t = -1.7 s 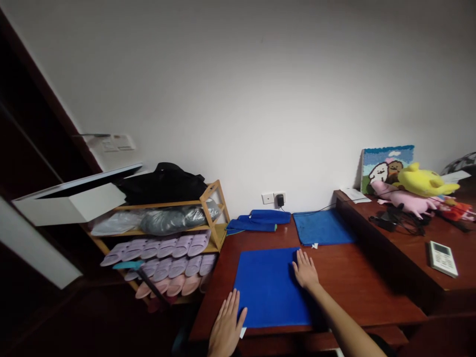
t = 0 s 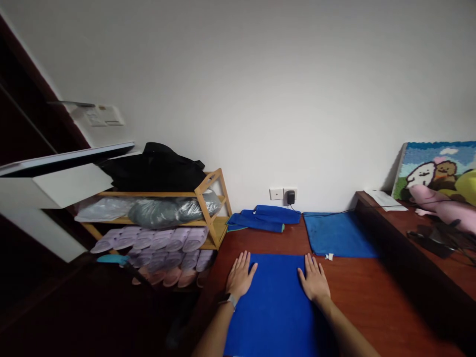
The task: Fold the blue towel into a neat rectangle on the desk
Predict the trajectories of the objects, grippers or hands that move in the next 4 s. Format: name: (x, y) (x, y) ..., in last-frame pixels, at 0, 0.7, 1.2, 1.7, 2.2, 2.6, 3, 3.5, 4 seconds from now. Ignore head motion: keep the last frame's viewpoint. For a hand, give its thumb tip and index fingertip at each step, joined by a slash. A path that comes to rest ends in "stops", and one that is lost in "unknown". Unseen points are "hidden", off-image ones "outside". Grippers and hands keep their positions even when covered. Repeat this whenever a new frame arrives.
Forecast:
left hand: (257, 264)/(251, 252) (304, 273)/(301, 258) (253, 272)/(246, 258) (253, 271)/(246, 258) (303, 303)/(299, 280) (247, 302)/(239, 282) (249, 301)/(242, 280) (300, 315)/(296, 287) (258, 317)/(253, 293)
right hand: (300, 268)/(307, 256) (302, 267)/(307, 254) (301, 268)/(307, 255) (304, 288)/(311, 272) (304, 291)/(309, 274) (304, 290)/(311, 273) (306, 310)/(313, 289) (308, 322)/(313, 298) (307, 321)/(314, 297)

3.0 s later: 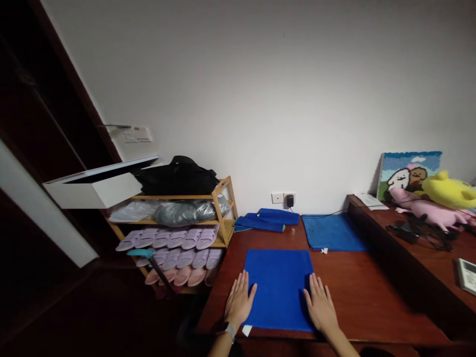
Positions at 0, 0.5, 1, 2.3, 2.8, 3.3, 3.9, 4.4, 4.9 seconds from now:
left hand: (255, 285)/(249, 270) (298, 291)/(294, 271) (263, 296)/(259, 278) (309, 277)/(307, 263) (260, 269)/(251, 258) (260, 270)/(253, 258) (300, 261)/(297, 249) (262, 255)/(257, 247) (260, 257)/(255, 249)
right hand: (303, 289)/(309, 275) (305, 298)/(309, 282) (304, 297)/(310, 281) (305, 279)/(305, 264) (302, 275)/(308, 264) (298, 258)/(304, 249) (299, 261)/(302, 252) unknown

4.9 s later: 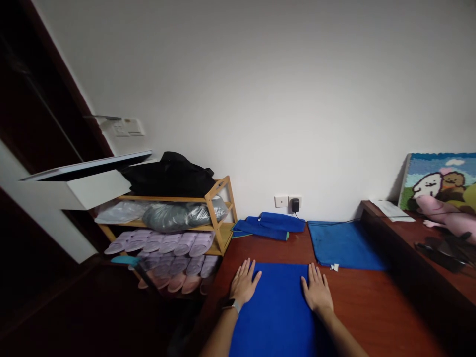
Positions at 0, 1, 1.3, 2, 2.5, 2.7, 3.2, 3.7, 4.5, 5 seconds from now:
left hand: (260, 272)/(254, 260) (266, 272)/(260, 260) (266, 272)/(259, 259) (303, 288)/(299, 269) (257, 291)/(251, 274) (258, 292)/(252, 274) (280, 301)/(275, 277) (269, 319)/(266, 294) (281, 324)/(276, 295) (262, 337)/(260, 308)

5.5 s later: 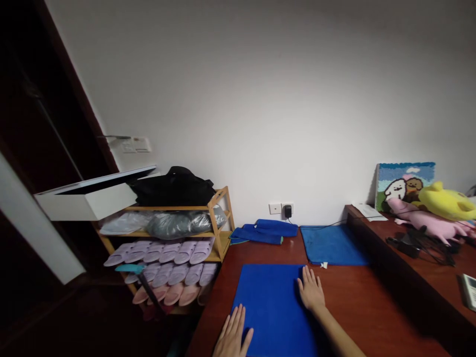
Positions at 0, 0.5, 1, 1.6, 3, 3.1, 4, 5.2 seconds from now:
left hand: (247, 332)/(243, 307) (245, 331)/(243, 307) (304, 279)/(301, 266) (255, 271)/(249, 261) (254, 277)/(247, 267) (254, 277)/(246, 267) (274, 304)/(268, 286) (304, 331)/(303, 305)
right hand: (299, 279)/(304, 268) (298, 277)/(303, 266) (301, 283)/(299, 269) (298, 277)/(303, 266) (297, 284)/(302, 271) (298, 292)/(303, 278) (301, 299)/(307, 284) (303, 330)/(306, 308)

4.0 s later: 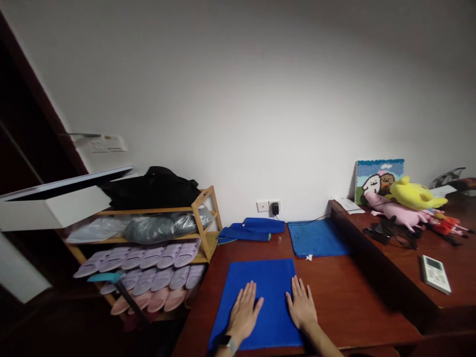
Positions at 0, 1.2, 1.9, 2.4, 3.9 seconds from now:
left hand: (261, 301)/(255, 283) (290, 323)/(288, 299) (234, 328)/(229, 303) (256, 313)/(255, 290) (244, 299)/(238, 282)
right hand: (287, 293)/(293, 279) (289, 321)/(292, 301) (286, 299)/(292, 284) (286, 293)/(292, 280) (283, 273)/(289, 262)

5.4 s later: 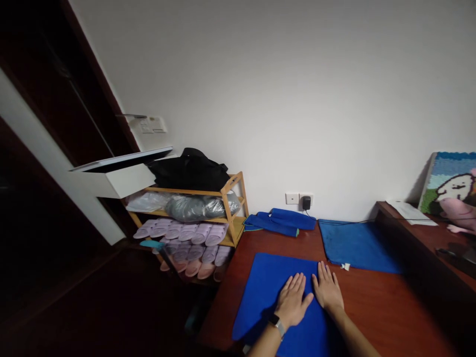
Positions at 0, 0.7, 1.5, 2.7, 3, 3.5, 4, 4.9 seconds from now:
left hand: (309, 296)/(307, 274) (261, 285)/(255, 268) (304, 314)/(302, 290) (322, 327)/(320, 300) (265, 299)/(259, 279) (264, 299)/(258, 278) (300, 291)/(296, 272) (264, 281)/(258, 264)
right hand: (314, 276)/(319, 263) (319, 292)/(324, 275) (320, 315)/(325, 296) (322, 337)/(319, 314) (321, 334)/(324, 311) (315, 287)/(321, 273) (316, 290)/(321, 275) (313, 271)/(318, 260)

